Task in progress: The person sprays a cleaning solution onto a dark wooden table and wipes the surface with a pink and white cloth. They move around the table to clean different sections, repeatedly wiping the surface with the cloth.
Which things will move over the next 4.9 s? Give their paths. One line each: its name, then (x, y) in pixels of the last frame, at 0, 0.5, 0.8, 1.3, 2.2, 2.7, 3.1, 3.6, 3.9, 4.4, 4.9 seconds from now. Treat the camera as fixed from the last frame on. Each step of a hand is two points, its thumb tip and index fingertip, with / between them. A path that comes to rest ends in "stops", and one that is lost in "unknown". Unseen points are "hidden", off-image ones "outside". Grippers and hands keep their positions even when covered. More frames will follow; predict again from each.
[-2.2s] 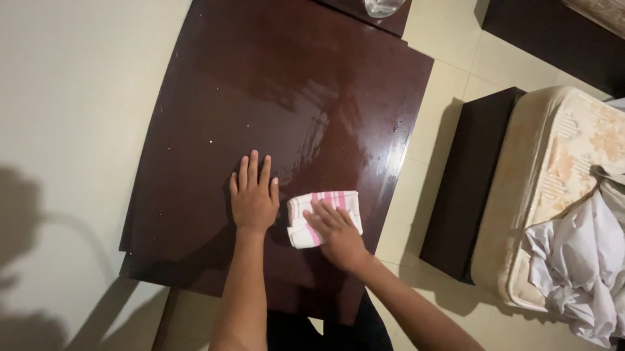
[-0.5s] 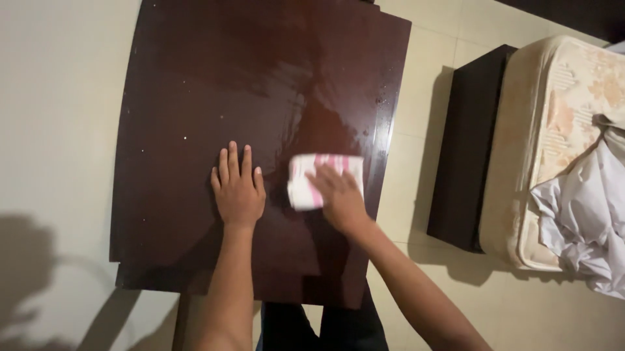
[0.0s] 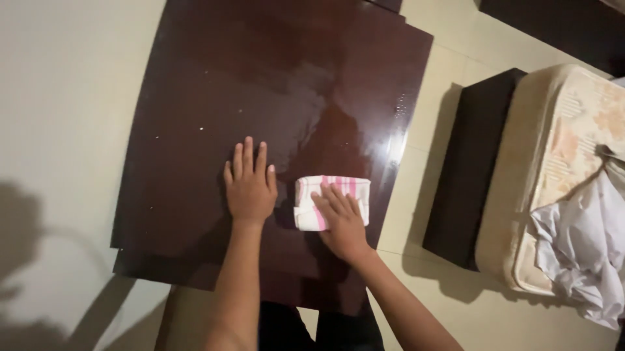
pink and white striped cloth: (332, 203) (332, 203) (331, 198) (332, 200) (328, 200) (321, 204) (323, 200) (325, 177) (320, 153) (304, 240) (350, 195)
left hand: (270, 168)/(261, 143) (271, 168)/(262, 143) (273, 170)/(260, 143) (262, 217)/(256, 193) (258, 221)/(251, 195) (256, 221)/(249, 196) (255, 221)/(249, 195) (256, 219)/(249, 194) (257, 218)/(251, 192) stops
right hand: (325, 224)/(314, 193) (317, 223)/(315, 192) (317, 221)/(314, 191) (315, 215)/(315, 189) (315, 215)/(312, 189) (306, 216)/(307, 190) (310, 218)/(307, 190) (309, 199)/(308, 165) (304, 166)/(309, 138) (298, 260)/(288, 229) (340, 212)/(339, 182)

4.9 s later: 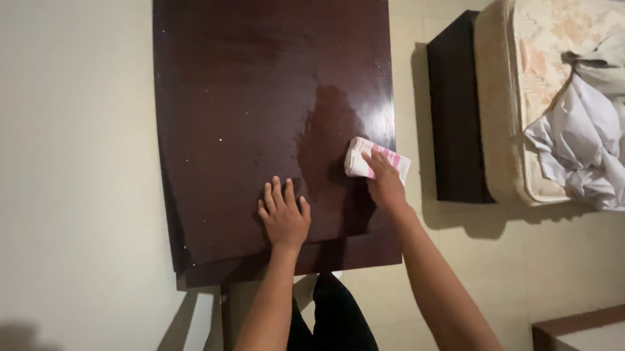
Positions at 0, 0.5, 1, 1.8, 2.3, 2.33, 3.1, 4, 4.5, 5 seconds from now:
pink and white striped cloth: (377, 162) (379, 220) (388, 187) (362, 185) (355, 200) (353, 205) (324, 132) (306, 168) (323, 212) (314, 217)
left hand: (302, 200)/(287, 181) (303, 199)/(290, 179) (307, 202)/(287, 182) (305, 200)/(285, 181) (286, 208)/(270, 186) (283, 209)/(266, 187) (277, 217)/(261, 193) (275, 210)/(261, 187) (275, 214)/(267, 188) (322, 234)/(315, 209)
right hand: (372, 180)/(364, 153) (382, 236)/(366, 211) (384, 205)/(379, 177) (358, 201)/(349, 175) (356, 222)/(339, 195) (355, 223)/(337, 198) (323, 147)/(307, 125) (314, 185)/(288, 162) (319, 231)/(303, 208) (322, 246)/(307, 218)

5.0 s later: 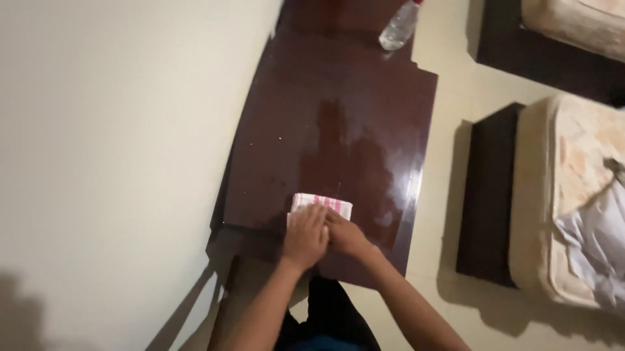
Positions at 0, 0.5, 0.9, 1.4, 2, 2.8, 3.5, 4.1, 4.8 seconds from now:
pink and white striped cloth: (320, 213) (329, 219) (292, 205) (301, 212) (306, 211) (300, 197) (291, 193) (263, 218) (291, 207)
left hand: (325, 227)/(322, 204) (336, 236)/(336, 216) (295, 216)/(296, 198) (305, 217)/(314, 203) (313, 218)/(318, 201) (305, 205)/(313, 187) (295, 202)/(303, 184) (264, 226)/(277, 207) (296, 213)/(304, 196)
right hand: (323, 243)/(314, 214) (359, 198)/(353, 178) (352, 193)/(350, 171) (352, 194)/(349, 172) (351, 193)/(348, 171) (346, 194)/(342, 172) (342, 198)/(338, 176) stops

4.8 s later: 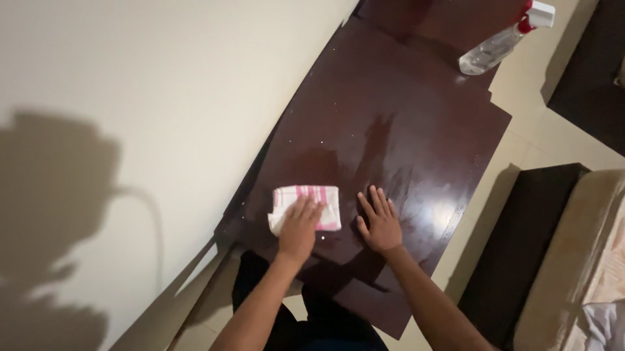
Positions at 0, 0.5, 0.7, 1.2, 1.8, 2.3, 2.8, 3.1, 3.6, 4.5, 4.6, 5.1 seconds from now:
pink and white striped cloth: (305, 209) (314, 200) (317, 190) (317, 185) (321, 177) (323, 172) (323, 164) (317, 173) (310, 161) (273, 206) (274, 205) (289, 142)
left hand: (308, 217)/(322, 201) (316, 209)/(331, 193) (320, 200)/(333, 184) (322, 197)/(333, 180) (323, 189)/(337, 172) (324, 184)/(340, 167) (320, 173)/(340, 160) (316, 184)/(334, 169) (308, 175)/(326, 156) (273, 219)/(289, 200) (274, 218)/(290, 199) (290, 155)/(307, 137)
right hand: (359, 218)/(361, 193) (357, 222)/(360, 196) (355, 223)/(358, 196) (352, 239)/(360, 212) (349, 237)/(360, 211) (348, 238)/(360, 212) (348, 238)/(359, 211) (347, 239)/(358, 211) (345, 238)/(356, 211) (341, 194)/(352, 170) (342, 195)/(352, 171) (336, 192)/(347, 166)

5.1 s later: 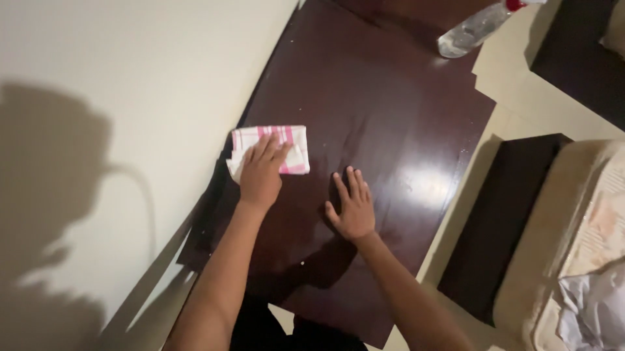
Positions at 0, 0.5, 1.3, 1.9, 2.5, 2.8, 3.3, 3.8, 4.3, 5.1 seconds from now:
pink and white striped cloth: (270, 151) (301, 117) (273, 162) (236, 228) (257, 214) (267, 208) (279, 189) (302, 190) (309, 211) (277, 220)
left hand: (272, 165)/(289, 144) (304, 134)/(322, 111) (275, 177)/(291, 154) (240, 241)/(252, 218) (261, 223)/(271, 201) (248, 232)/(252, 211) (260, 227)/(239, 198) (258, 234)/(246, 201) (259, 233)/(245, 201) (238, 229)/(228, 208)
right hand: (327, 203)/(337, 172) (328, 204)/(339, 174) (331, 199)/(340, 171) (323, 193)/(330, 166) (320, 179)/(327, 153) (300, 199)/(300, 173) (291, 201)/(264, 185) (309, 202)/(290, 186) (321, 222)/(296, 207) (282, 232)/(264, 213)

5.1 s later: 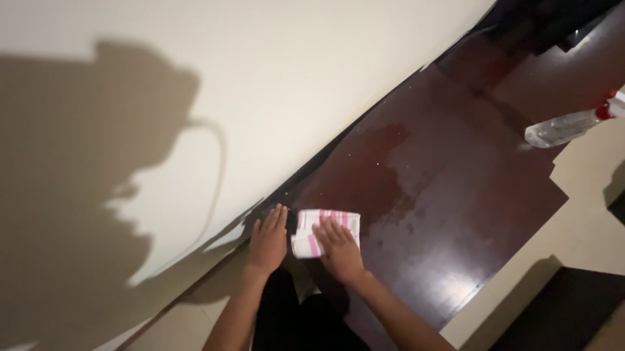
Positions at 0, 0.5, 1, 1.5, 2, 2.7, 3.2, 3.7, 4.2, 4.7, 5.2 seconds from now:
pink and white striped cloth: (326, 233) (349, 190) (339, 219) (342, 217) (348, 211) (364, 178) (372, 120) (377, 116) (347, 145) (338, 159) (334, 200)
left hand: (285, 231)/(283, 208) (285, 230)/(286, 205) (294, 215)/(290, 190) (295, 202)/(291, 179) (295, 209)/(292, 192) (318, 187)/(317, 161) (309, 209)/(308, 182) (311, 214)/(311, 187) (322, 200)/(320, 173) (321, 177)/(320, 166) (309, 210)/(316, 184)
right hand: (326, 247)/(316, 223) (354, 208)/(339, 185) (326, 241)/(336, 208) (324, 236)/(336, 205) (329, 230)/(344, 200) (342, 199)/(358, 168) (350, 134)/(368, 109) (354, 122)/(377, 104) (327, 162)/(343, 135) (324, 179)/(334, 148) (319, 220)/(329, 188)

